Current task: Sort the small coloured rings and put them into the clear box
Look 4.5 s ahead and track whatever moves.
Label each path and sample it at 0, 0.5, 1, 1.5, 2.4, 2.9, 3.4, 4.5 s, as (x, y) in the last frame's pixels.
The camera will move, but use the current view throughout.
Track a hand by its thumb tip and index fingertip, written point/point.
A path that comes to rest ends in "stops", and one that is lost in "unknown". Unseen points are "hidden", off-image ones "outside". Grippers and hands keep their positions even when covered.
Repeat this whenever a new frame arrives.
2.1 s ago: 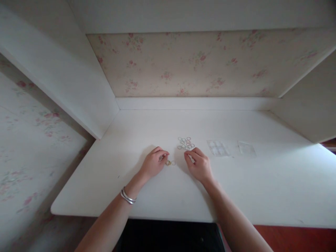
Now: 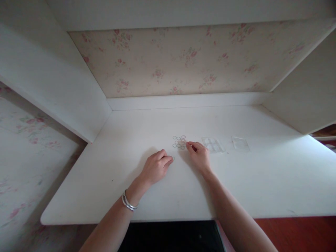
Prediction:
small pink ring: hidden (184, 145) (184, 145) (184, 145) (168, 162) stops
left hand: (171, 161)/(173, 162) (162, 152)/(164, 153) (158, 152)/(161, 153) (158, 152)/(160, 153) (158, 152)/(161, 153) (158, 152)/(161, 153) (171, 148)/(173, 150) (175, 145)/(175, 147)
right hand: (189, 144)/(186, 145) (190, 144)/(188, 144) (186, 147)/(184, 145) (186, 144)/(184, 144) (172, 161)/(169, 161) (170, 165)/(167, 165) (189, 146)/(187, 146) (189, 147)/(187, 148)

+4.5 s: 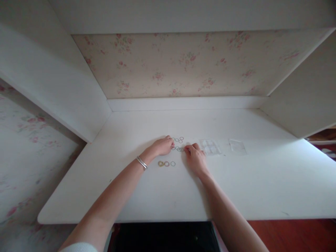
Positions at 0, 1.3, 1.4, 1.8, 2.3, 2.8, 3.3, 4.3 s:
small pink ring: (174, 143) (167, 164) (167, 165) (166, 164) (166, 164) (166, 164) hidden hidden
small pink ring: hidden (179, 141) (179, 141) (179, 141) (179, 141) (180, 142) (164, 165) (166, 163)
left hand: (173, 146)/(173, 148) (165, 164)/(166, 165) (166, 165)/(166, 166) (157, 152)/(158, 153) stops
right hand: (187, 149)/(185, 150) (181, 151)/(178, 152) (182, 150)/(179, 151) (189, 146)/(188, 146) (184, 143)/(182, 142) (182, 142)/(182, 144) (168, 166)/(167, 167) (185, 151)/(183, 152)

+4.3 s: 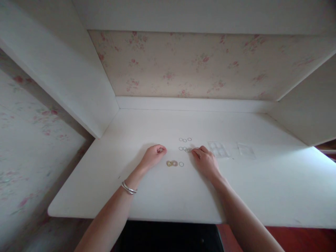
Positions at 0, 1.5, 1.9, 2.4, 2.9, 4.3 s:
small pink ring: (187, 149) (187, 150) (177, 163) (175, 164) (175, 164) hidden
small green ring: hidden hidden (186, 150) (186, 150) (186, 153) (181, 164)
left hand: (166, 150)/(166, 152) (187, 152)/(187, 154) (177, 163)/(178, 166) (170, 154)/(170, 155) (165, 150)/(165, 152) (166, 151)/(166, 151)
right hand: (194, 152)/(192, 153) (202, 149)/(198, 148) (201, 150)/(197, 149) (194, 153)/(190, 153) (189, 155)/(187, 156) (185, 165)/(181, 165)

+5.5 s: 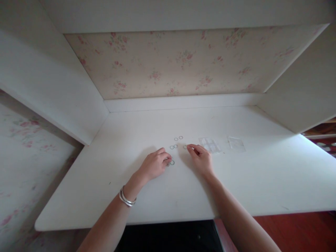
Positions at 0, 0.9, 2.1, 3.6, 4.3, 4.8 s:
small blue ring: (176, 146) (176, 146) (177, 161) hidden hidden hidden
small blue ring: (185, 147) (185, 147) (185, 147) (177, 160) stops
small blue ring: (172, 147) (172, 147) (172, 147) (172, 147) (175, 147) (177, 153)
left hand: (170, 160)/(171, 162) (157, 148)/(157, 149) (156, 148)/(158, 149) (157, 147)/(158, 148) (176, 150)/(177, 148) (177, 155)/(179, 157)
right hand: (189, 147)/(187, 148) (179, 152)/(177, 151) (178, 163)/(177, 165) (180, 162)/(178, 163) (180, 163)/(178, 164) (189, 150)/(185, 151)

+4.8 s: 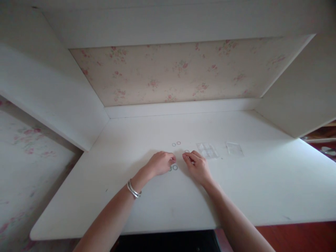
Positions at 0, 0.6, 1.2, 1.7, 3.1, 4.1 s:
small blue ring: (174, 159) (175, 166) (175, 166) hidden hidden hidden
small blue ring: (174, 144) (174, 144) (174, 145) (176, 157) (176, 166) hidden
small pink ring: (187, 151) (187, 151) hidden hidden (187, 154) (162, 171)
left hand: (175, 161)/(176, 163) (174, 164)/(175, 168) (154, 156)/(156, 157) stops
right hand: (185, 156)/(182, 156) (185, 156)/(182, 157) (174, 146)/(173, 148) (176, 157)/(174, 159) (187, 155)/(185, 157) (163, 174)/(161, 174)

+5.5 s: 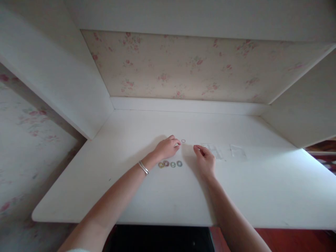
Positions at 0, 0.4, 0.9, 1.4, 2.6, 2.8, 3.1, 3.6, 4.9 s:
clear compartment box: (212, 151) (212, 151) (212, 151) (212, 151) (212, 151) (212, 151) (212, 151) (201, 144) (168, 145)
small pink ring: (183, 141) (183, 142) (169, 158) (168, 164) stops
left hand: (180, 146)/(181, 145) (183, 144)/(182, 147) (169, 157)/(170, 159) (167, 164)/(168, 166) (154, 150)/(154, 150) (153, 150)/(154, 150) (153, 150)/(154, 150) (153, 151)/(155, 151) (155, 156)/(157, 157)
right hand: (196, 147)/(194, 147) (194, 147)/(192, 148) (194, 147)/(191, 147) (194, 147)/(191, 147) (190, 150)/(188, 150) (194, 150)/(191, 149) (204, 153)/(212, 143) (197, 147)/(204, 139) (200, 139)/(193, 144)

